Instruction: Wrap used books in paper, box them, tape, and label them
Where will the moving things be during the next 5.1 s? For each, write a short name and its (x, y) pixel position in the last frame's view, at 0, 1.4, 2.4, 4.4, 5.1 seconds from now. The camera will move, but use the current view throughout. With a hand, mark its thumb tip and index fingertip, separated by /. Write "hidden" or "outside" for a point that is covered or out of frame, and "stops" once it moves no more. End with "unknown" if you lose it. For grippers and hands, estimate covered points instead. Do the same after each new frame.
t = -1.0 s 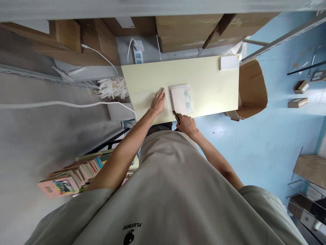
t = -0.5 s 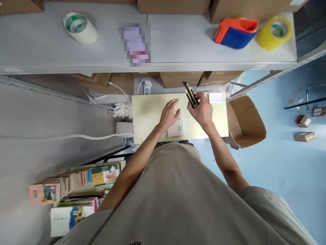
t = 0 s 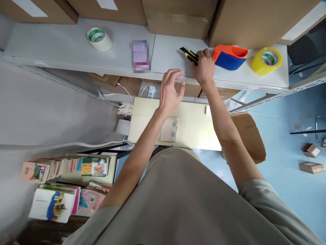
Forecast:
yellow and black utility knife: (191, 56) (195, 61) stops
book wrapped in white paper: (170, 130) (174, 128) (185, 121) (168, 122) (145, 115)
left hand: (183, 82)/(184, 74) (171, 135)/(170, 129) (180, 126)/(179, 120) unknown

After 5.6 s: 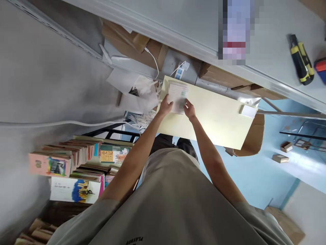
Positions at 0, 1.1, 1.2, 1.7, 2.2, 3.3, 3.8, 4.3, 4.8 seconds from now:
small cardboard box with white labels: hidden outside outside outside outside (170, 215) (222, 145) (225, 133) (228, 132)
left hand: (176, 102)/(170, 93) (132, 232)/(121, 213) outside/(110, 234) outside outside outside/(124, 220) (190, 147)/(183, 139) (201, 124)/(203, 120) (203, 132)/(202, 124)

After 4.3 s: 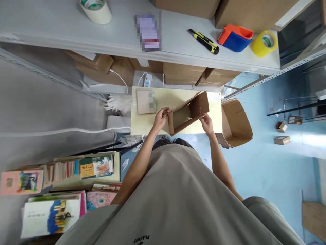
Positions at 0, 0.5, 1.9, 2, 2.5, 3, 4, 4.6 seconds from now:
small cardboard box with white labels: (187, 113) (188, 111) (192, 103) (193, 103) (193, 109) (191, 110) stops
orange and blue tape dispenser: (235, 38) (235, 38) (235, 38) (235, 38) (235, 38) (235, 38) (232, 36) (212, 86)
left hand: (166, 113)/(168, 109) (169, 118)/(169, 113) (183, 110)/(175, 94) (184, 108)/(174, 91) (181, 109)/(180, 104) (179, 109)/(179, 106) (225, 59)/(228, 52) (209, 99)/(202, 99)
right hand: (199, 116)/(199, 112) (207, 104)/(199, 105) (210, 107)/(215, 95) (210, 107)/(217, 92) (209, 108)/(209, 100) (208, 105)/(207, 105) (228, 46)/(234, 37) (210, 96)/(202, 93)

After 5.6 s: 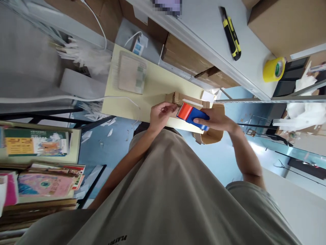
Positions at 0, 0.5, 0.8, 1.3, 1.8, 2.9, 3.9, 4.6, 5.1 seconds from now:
small cardboard box with white labels: (186, 105) (186, 105) (180, 106) (180, 109) (186, 110) (181, 110) (182, 111) (203, 115) (191, 111)
orange and blue tape dispenser: (194, 116) (192, 108) (187, 109) (188, 112) (198, 115) (215, 121) (201, 115) (264, 60) (254, 60)
left hand: (175, 103)/(172, 106) (167, 100)/(166, 105) (170, 103)/(169, 106) (186, 116)/(182, 106) (178, 116)/(180, 107) (164, 105)/(163, 105) (166, 104)/(162, 102) (251, 86)/(263, 83) (181, 97)/(179, 87)
right hand: (192, 120)/(200, 121) (185, 111)/(201, 114) (179, 110)/(194, 114) (181, 115)/(195, 116) (191, 117)/(203, 120) (212, 122)/(218, 125) (201, 118)/(203, 118) (247, 76)/(251, 69) (244, 81)/(249, 72)

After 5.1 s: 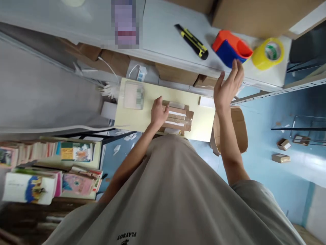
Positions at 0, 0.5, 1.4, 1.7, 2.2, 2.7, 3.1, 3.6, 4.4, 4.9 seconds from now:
small cardboard box with white labels: (177, 117) (175, 119) (176, 108) (173, 111) (174, 106) (175, 106) (177, 105) (177, 107) (171, 107) (171, 107)
left hand: (168, 105)/(165, 97) (166, 118)/(162, 119) (154, 121)/(157, 115) (153, 123)/(156, 119) (154, 105)/(150, 98) (157, 109)/(146, 102) (162, 100)/(158, 100) (144, 96)/(147, 98) unknown

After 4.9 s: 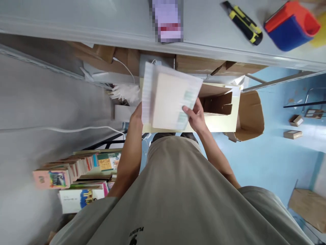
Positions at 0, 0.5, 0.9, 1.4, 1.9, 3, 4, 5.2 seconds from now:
book wrapped in white paper: (171, 99) (222, 82) (213, 101) (209, 106) (205, 108) (203, 99) hidden hidden
small cardboard box with white labels: (216, 101) (216, 101) (206, 98) (204, 102) (205, 103) (203, 101) (200, 107) (218, 113)
orange and blue tape dispenser: (291, 27) (291, 27) (291, 27) (291, 27) (291, 27) (291, 27) (291, 27) (270, 50)
left hand: (153, 93)/(160, 95) (215, 90)/(211, 80) (203, 101)/(207, 96) (199, 108)/(204, 106) (196, 110)/(201, 106) (188, 101)/(187, 86) (186, 107)/(186, 105) (244, 92)/(240, 88)
right hand: (182, 105)/(185, 100) (224, 100)/(222, 90) (222, 105)/(224, 95) (224, 107)/(223, 99) (225, 111)/(224, 102) (216, 105)/(225, 92) (216, 109)/(213, 107) (260, 69)/(255, 63)

